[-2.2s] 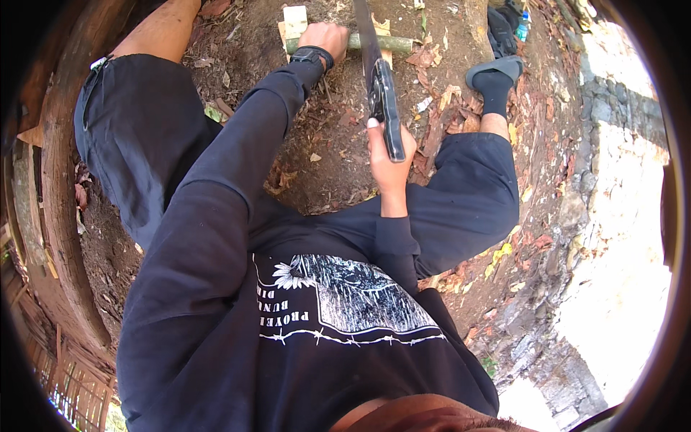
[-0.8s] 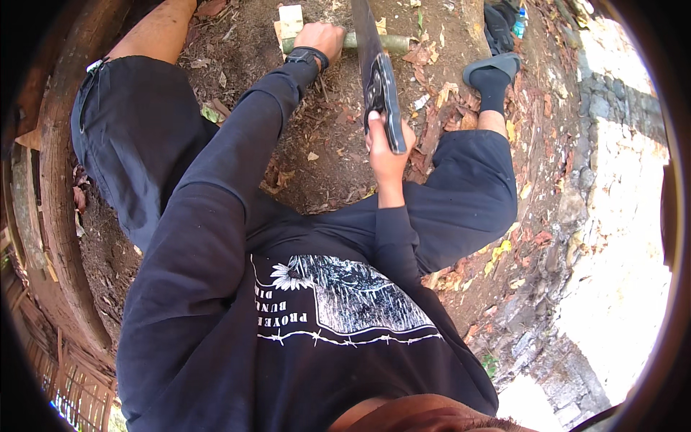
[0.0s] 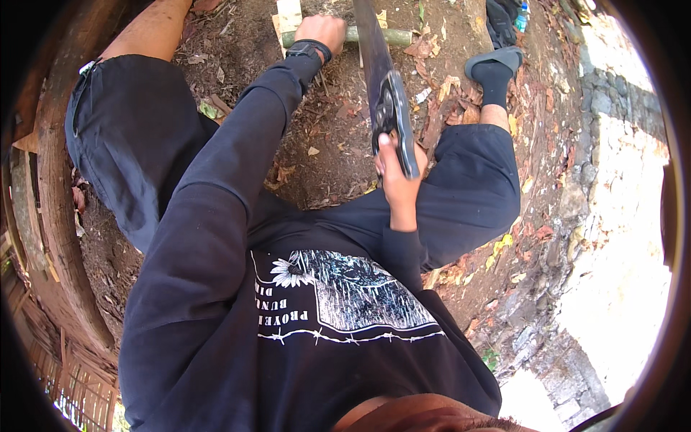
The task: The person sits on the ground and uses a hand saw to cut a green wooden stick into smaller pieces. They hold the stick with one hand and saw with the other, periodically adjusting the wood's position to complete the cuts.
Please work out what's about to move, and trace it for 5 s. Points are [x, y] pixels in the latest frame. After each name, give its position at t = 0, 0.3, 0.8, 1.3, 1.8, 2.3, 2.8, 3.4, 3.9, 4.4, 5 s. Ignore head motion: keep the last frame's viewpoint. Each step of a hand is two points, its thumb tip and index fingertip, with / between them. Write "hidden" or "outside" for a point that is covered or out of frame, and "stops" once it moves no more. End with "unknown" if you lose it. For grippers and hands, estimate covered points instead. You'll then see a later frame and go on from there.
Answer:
hand saw with black handle: [381, 82] [399, 145] [393, 127] [382, 72] [383, 81] [398, 158] [385, 111] [381, 67] [390, 62] [382, 64] [379, 44]
green wooden stick: [349, 35] [346, 30] [347, 30] [349, 35] [352, 37] [348, 37] [351, 34] [349, 33] [349, 19] stops
left hand: [334, 34]/[331, 31] [333, 34]/[332, 30] [334, 34]/[329, 31] [336, 36]/[334, 32] [339, 34]/[339, 32] [333, 35]/[333, 34] [336, 35]/[333, 33] [338, 33]/[336, 30] [337, 28]/[333, 12] [335, 30]/[318, 20] [333, 29]/[324, 21]
right hand: [382, 143]/[385, 156] [405, 214]/[407, 224] [395, 193]/[398, 204] [381, 132]/[385, 146] [383, 142]/[385, 153] [400, 228]/[403, 234] [381, 174]/[384, 185] [383, 117]/[386, 128] [389, 116]/[392, 128] [376, 119]/[377, 128] [373, 94]/[375, 107]

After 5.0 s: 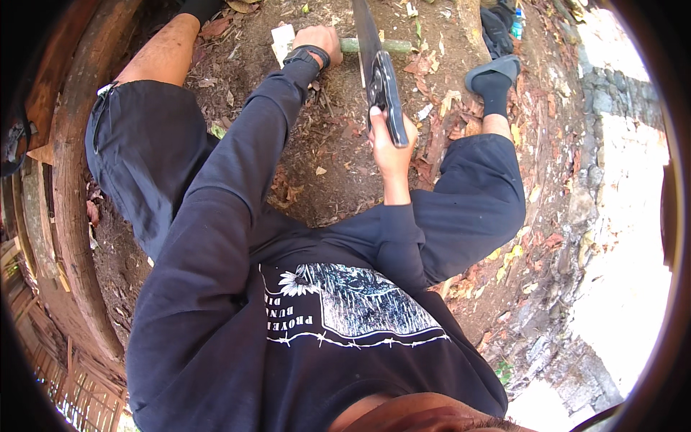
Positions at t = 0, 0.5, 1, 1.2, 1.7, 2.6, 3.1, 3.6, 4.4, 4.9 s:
hand saw with black handle: [376, 65] [385, 110] [388, 134] [385, 126] [383, 127] [386, 122] [397, 111] [380, 103] stops
right hand: [373, 114]/[376, 126] [386, 167]/[389, 178] [387, 195]/[392, 203] [384, 186]/[387, 195] [382, 191]/[386, 201] [389, 181]/[393, 194] [394, 166]/[395, 173] [381, 159]/[384, 168] [374, 158]/[378, 166] [374, 160]/[377, 167]

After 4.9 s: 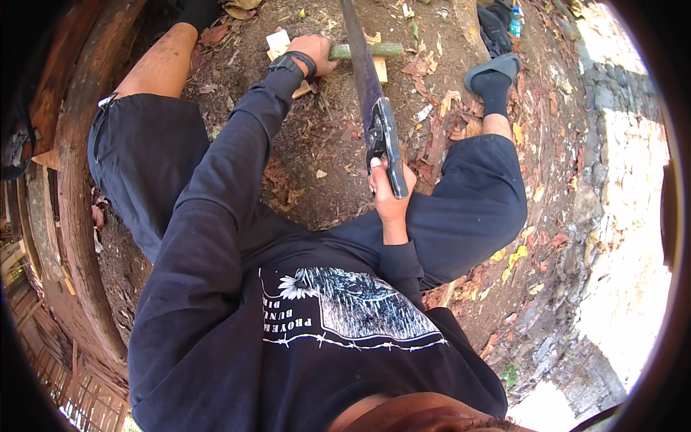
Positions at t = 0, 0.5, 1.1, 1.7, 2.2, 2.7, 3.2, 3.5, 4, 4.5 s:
hand saw with black handle: [374, 104] [373, 112] [373, 97] [377, 101] [375, 102] [374, 101] [385, 130] [372, 83] [372, 73] [375, 83]
right hand: [374, 162]/[377, 169] [373, 173]/[376, 180] [377, 154]/[380, 163] [380, 159]/[384, 164] [378, 160]/[381, 171] [377, 160]/[380, 169] [392, 192]/[396, 202] [372, 140]/[375, 152] [374, 129]/[379, 140] [375, 142]/[378, 153]

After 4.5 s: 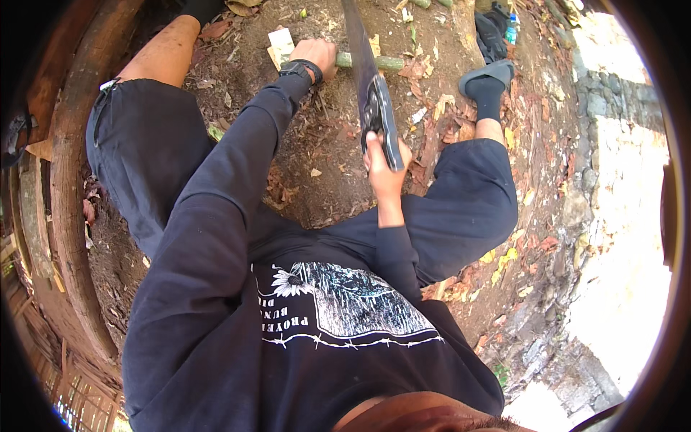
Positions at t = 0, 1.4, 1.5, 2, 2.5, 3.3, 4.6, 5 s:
hand saw with black handle: [370, 83] [372, 121] [377, 143] [376, 148] [375, 148] [368, 83] [377, 126] [375, 130]
green wooden stick: [343, 59] [340, 54] [342, 55] [337, 54] [339, 52] [343, 53] [360, 50] [351, 51]
left hand: [329, 63]/[322, 57] [326, 63]/[320, 57] [326, 64]/[319, 59] [327, 60]/[318, 55] [325, 60]/[318, 54] [330, 59]/[321, 54] [342, 66]/[336, 55] [349, 64]/[343, 55]
right hand: [370, 141]/[372, 152] [372, 183]/[376, 194] [378, 201]/[382, 212] [377, 206]/[380, 217] [373, 205]/[376, 216] [365, 142]/[369, 153] [386, 188]/[388, 196] [383, 191]/[386, 195]

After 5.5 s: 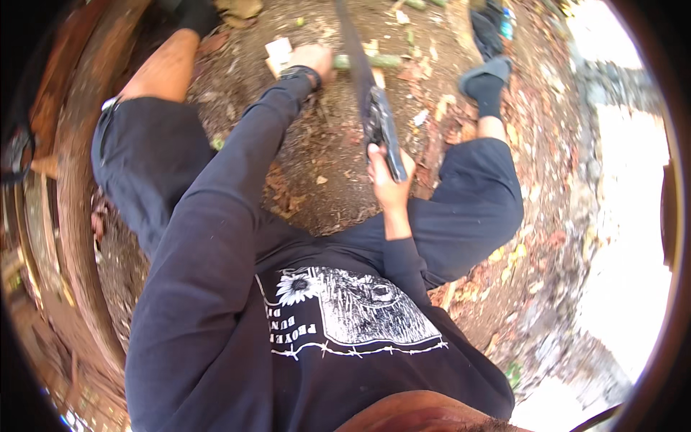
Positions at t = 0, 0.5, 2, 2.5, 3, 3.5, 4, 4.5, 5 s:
hand saw with black handle: [369, 93] [368, 111] [362, 91] [363, 89] [364, 96] [363, 93] [372, 113] [371, 98] [365, 88]
right hand: [373, 153]/[379, 163] [374, 176]/[378, 184] [363, 155]/[365, 161] [364, 156]/[367, 165] [362, 158]/[366, 167] [362, 154]/[365, 162] [376, 180]/[380, 190] [379, 157]/[383, 170] [369, 148]/[372, 161]

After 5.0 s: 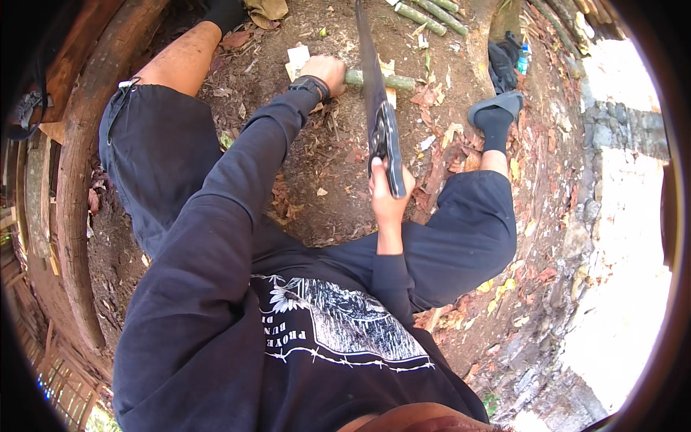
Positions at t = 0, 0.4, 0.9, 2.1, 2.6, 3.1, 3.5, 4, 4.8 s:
hand saw with black handle: [378, 106] [382, 180] [381, 147] [374, 116] [377, 101] [384, 137] [393, 172] [386, 172] [380, 153]
right hand: [375, 165]/[376, 178] [378, 239]/[381, 251] [376, 207]/[379, 219] [366, 171]/[369, 182] [372, 158]/[377, 169] [383, 201]/[386, 213] [394, 236]/[397, 244] [386, 236]/[388, 245] [379, 214]/[381, 226]

